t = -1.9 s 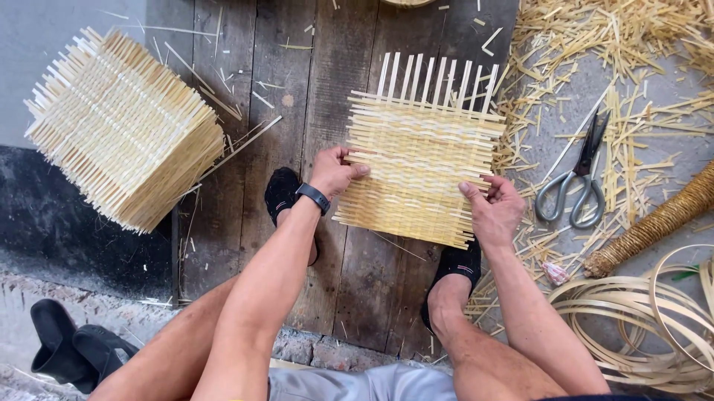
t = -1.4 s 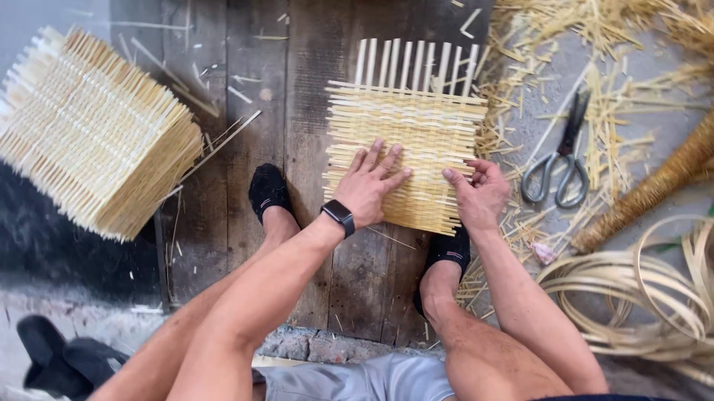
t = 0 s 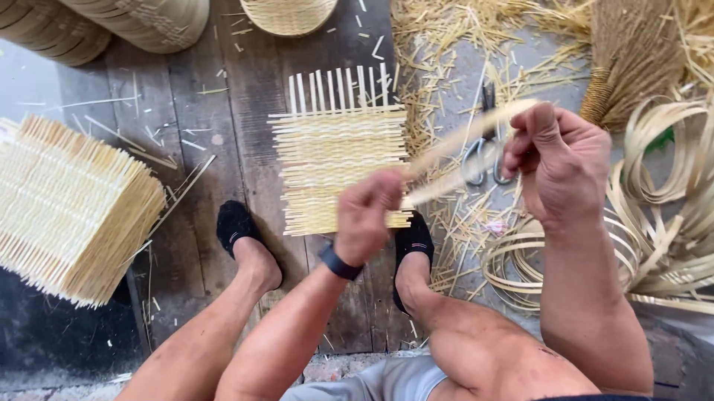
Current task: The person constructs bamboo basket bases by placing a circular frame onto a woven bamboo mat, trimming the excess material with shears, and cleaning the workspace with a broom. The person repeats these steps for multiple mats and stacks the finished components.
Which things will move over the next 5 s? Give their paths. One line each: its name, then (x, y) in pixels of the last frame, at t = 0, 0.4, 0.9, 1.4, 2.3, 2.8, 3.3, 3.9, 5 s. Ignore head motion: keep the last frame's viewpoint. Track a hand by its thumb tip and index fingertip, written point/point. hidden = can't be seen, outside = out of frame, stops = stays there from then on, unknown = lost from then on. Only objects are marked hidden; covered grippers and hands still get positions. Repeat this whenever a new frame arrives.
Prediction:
woven bamboo mat: (341, 165) (341, 165) (341, 165) (341, 165) (341, 165) (341, 165) (341, 165) (355, 147) (351, 168)
bamboo hoop: (469, 154) (390, 184) (359, 161) (344, 166) (347, 162) (347, 158) (347, 174) (356, 156) (352, 171)
left hand: (390, 184)/(405, 182) (306, 158)/(320, 163) (288, 139)/(301, 144) (299, 175)/(292, 165) (303, 171)/(296, 169) (300, 169)/(293, 166) (307, 171)/(299, 164) (340, 103)/(344, 99) (348, 127)/(340, 129)
right hand: (549, 111)/(527, 122) (463, 118)/(444, 143) (422, 138)/(414, 138) (393, 153)/(398, 149) (396, 154)/(401, 148) (397, 151)/(403, 148) (377, 178)/(386, 145) (333, 206)/(325, 164) (400, 110)/(390, 126)

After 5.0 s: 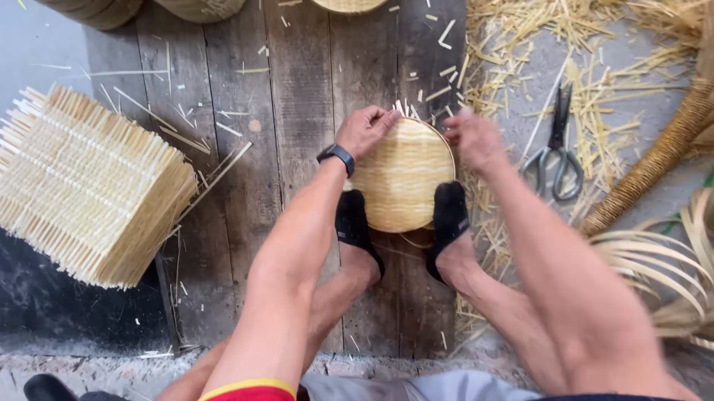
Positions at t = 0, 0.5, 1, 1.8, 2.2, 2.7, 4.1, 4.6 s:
woven bamboo mat: (402, 173) (405, 194) (409, 182) (397, 177) (400, 177) (410, 180) stops
metal shears: (556, 147) (556, 147) (542, 148) (455, 199) (475, 185) (469, 161) (477, 170) (480, 163)
left hand: (402, 123)/(391, 122) (386, 223)/(401, 210) (427, 193)/(403, 144) (419, 200)/(391, 154) (424, 188)/(367, 150) (424, 199)/(388, 142) (406, 204)/(401, 143) (415, 199)/(392, 142)
right hand: (465, 107)/(449, 123) (558, 198)/(562, 198) (525, 182)/(546, 173) (441, 211)/(448, 224) (471, 202)/(501, 189) (477, 173)/(499, 166) (483, 170)/(501, 164) (490, 172)/(505, 164)

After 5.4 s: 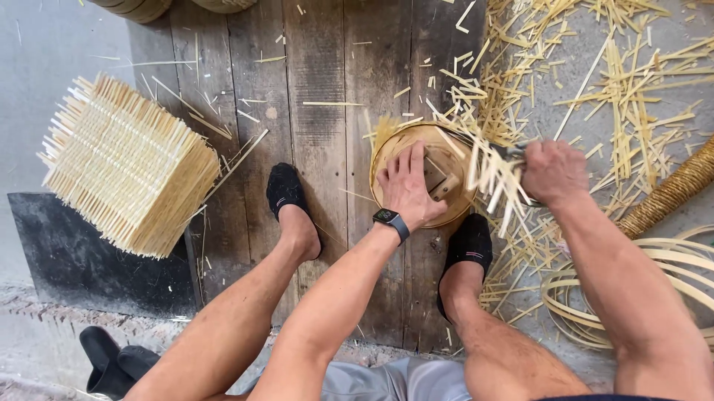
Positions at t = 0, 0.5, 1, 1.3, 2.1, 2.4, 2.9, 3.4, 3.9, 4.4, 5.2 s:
woven bamboo mat: (424, 175) (425, 170) (429, 171) (429, 172) (429, 177) (425, 178) (417, 159) (429, 184) (432, 189) (430, 185) (429, 159)
bamboo hoop: (424, 175) (425, 170) (429, 171) (429, 172) (429, 177) (425, 178) (417, 159) (429, 184) (432, 189) (430, 185) (429, 159)
round wooden mold with handle: (428, 175) (430, 171) (432, 171) (432, 172) (433, 181) (430, 183) (417, 160) (428, 187) (428, 194) (431, 189) (430, 160)
metal shears: (513, 159) (510, 152) (511, 150) (506, 149) (512, 148) (528, 148) (552, 236) (570, 133) stops
left hand: (440, 204)/(419, 140) (454, 203)/(418, 136) (447, 194)/(411, 132) (432, 199)/(427, 133) (411, 200)/(453, 154) (410, 201)/(451, 158) (433, 174)/(391, 127) (416, 136)/(402, 126) (431, 136)/(422, 136) (384, 173)/(381, 168) (397, 194)/(400, 190)
right hand: (529, 156)/(539, 161) (531, 163)/(550, 164) (534, 154)/(552, 157) (529, 151)/(548, 159) (517, 167)/(550, 154) (534, 166)/(557, 170) (566, 248)/(576, 236) (557, 165)/(587, 151) (476, 174)/(478, 175) (482, 192)/(484, 190) (463, 194)/(459, 193)

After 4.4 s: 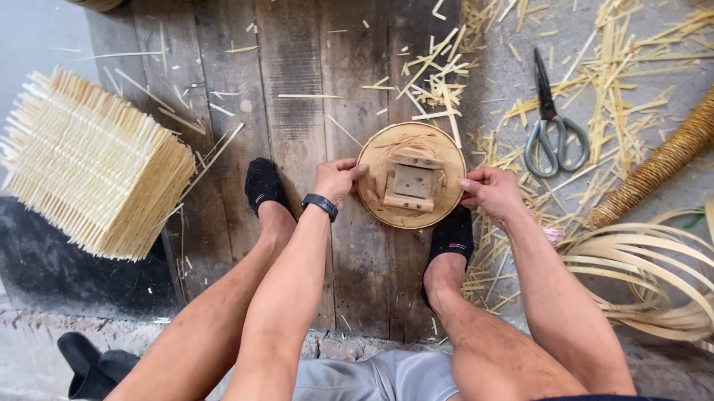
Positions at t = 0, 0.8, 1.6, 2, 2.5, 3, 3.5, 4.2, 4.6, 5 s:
woven bamboo mat: (411, 175) (404, 149) (399, 155) (408, 151) (354, 158) (356, 129) outside outside outside outside
bamboo hoop: (411, 175) (404, 149) (398, 156) (407, 151) (354, 158) (356, 129) outside outside outside outside
round wooden mold with handle: (412, 179) (393, 152) (364, 198) (359, 196) (395, 183) (489, 169) (491, 107) (479, 84) (475, 91) (401, 117)
left hand: (364, 165)/(361, 160) (377, 185)/(381, 181) (380, 185)/(381, 158) (390, 157)/(396, 136) (311, 121)/(323, 134) (379, 186)/(388, 165) outside outside outside (378, 84)/(371, 75)
right hand: (462, 181)/(463, 179) (443, 183)/(439, 183) (425, 186)/(450, 160) (436, 172)/(430, 156) (507, 163)/(559, 135) (509, 172)/(573, 127) (498, 175)/(560, 123) (498, 175)/(558, 119) (498, 176)/(558, 122) (510, 164)/(538, 121)

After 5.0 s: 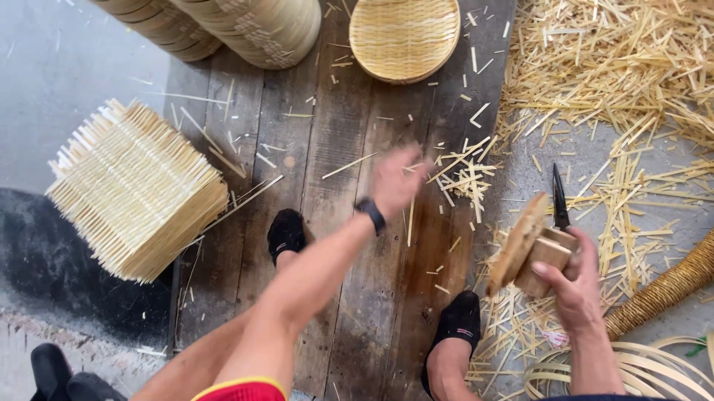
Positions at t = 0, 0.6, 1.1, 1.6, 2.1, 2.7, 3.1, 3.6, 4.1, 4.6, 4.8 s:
round wooden mold with handle: (531, 252) (283, 380) (302, 367) (307, 389) (307, 389) hidden hidden hidden hidden hidden hidden
woven bamboo mat: (128, 184) (128, 184) (136, 198) (160, 218) (363, 241) (431, 228) (434, 236) (432, 229) (436, 221) (437, 214) (429, 237)
bamboo hoop: hidden hidden hidden hidden hidden hidden hidden hidden hidden outside (706, 347)
left hand: (426, 164)/(420, 155) (257, 197)/(256, 172) (172, 226)/(170, 222) (176, 223)/(174, 217) (355, 304)/(366, 291) (377, 228)/(371, 218) (383, 240)/(381, 203) (409, 284)/(447, 250) (412, 286)/(451, 245) (421, 274)/(450, 234) (496, 290)/(514, 265)
right hand: (537, 264)/(565, 230) (474, 263)/(466, 255) (479, 260)/(469, 262) (500, 260)/(483, 263) (512, 263)/(485, 257) (479, 259)/(487, 250) (483, 261)/(491, 253) (530, 285)/(548, 274) outside outside outside

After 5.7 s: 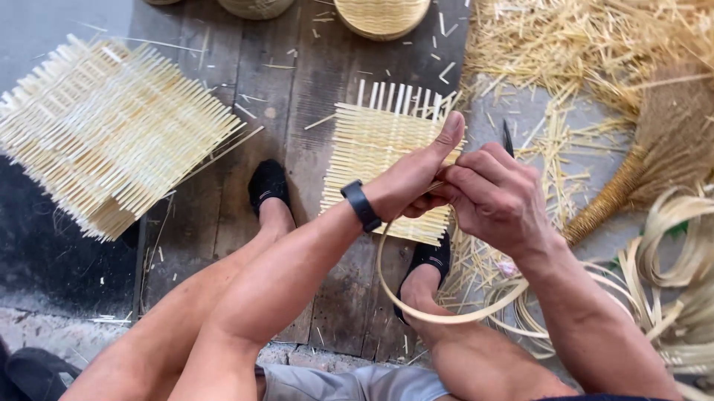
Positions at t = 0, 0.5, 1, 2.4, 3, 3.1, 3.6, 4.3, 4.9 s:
woven bamboo mat: (388, 165) (388, 165) (388, 165) (388, 165) (388, 165) (388, 165) (388, 165) (412, 147) (394, 155)
bamboo hoop: (452, 256) (433, 174) (421, 189) (399, 165) (398, 168) (400, 166) (394, 169) (400, 166) (392, 161)
left hand: (444, 113)/(439, 192) (361, 107)/(388, 128) (374, 112)/(367, 138) (352, 160)/(348, 154) (352, 160)/(348, 155) (353, 156)/(348, 150) (351, 151)/(347, 144) (406, 115)/(405, 116) (406, 123)/(398, 109)
right hand: (450, 184)/(450, 176) (499, 128)/(481, 124) (491, 150)/(465, 170) (447, 174)/(451, 170) (445, 175)/(450, 171) (446, 171)/(450, 167) (431, 175)/(446, 157) (383, 181)/(386, 147) (463, 104)/(452, 106)

